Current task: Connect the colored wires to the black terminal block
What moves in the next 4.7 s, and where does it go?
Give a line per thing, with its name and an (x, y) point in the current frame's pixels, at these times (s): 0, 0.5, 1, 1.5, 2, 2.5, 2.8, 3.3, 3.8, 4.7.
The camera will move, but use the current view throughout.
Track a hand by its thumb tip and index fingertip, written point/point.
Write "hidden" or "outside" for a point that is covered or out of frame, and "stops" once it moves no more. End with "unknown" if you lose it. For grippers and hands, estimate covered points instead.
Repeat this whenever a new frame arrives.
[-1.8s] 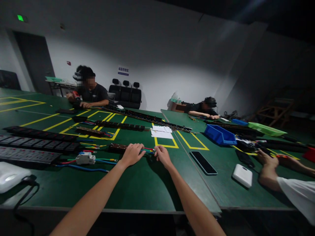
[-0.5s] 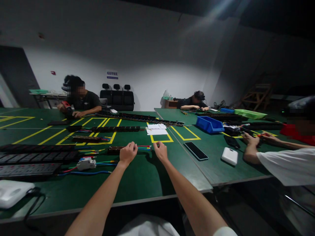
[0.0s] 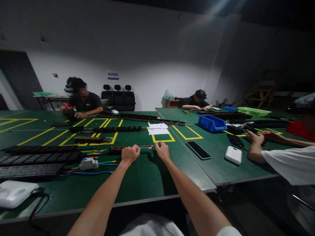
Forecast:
left hand: (137, 146)/(136, 151) (142, 148)/(139, 147) (143, 150)/(141, 147) (143, 150)/(141, 147) (143, 149)/(141, 148) (143, 148)/(141, 148) (144, 148)/(141, 148) (143, 146)/(142, 148) stops
right hand: (156, 142)/(155, 146) (156, 143)/(155, 149) (155, 143)/(154, 151) (154, 147)/(153, 146) (152, 151)/(152, 142) (151, 149)/(152, 146) (152, 147)/(152, 148) (152, 145)/(153, 150) (154, 143)/(153, 150) (154, 142)/(153, 149)

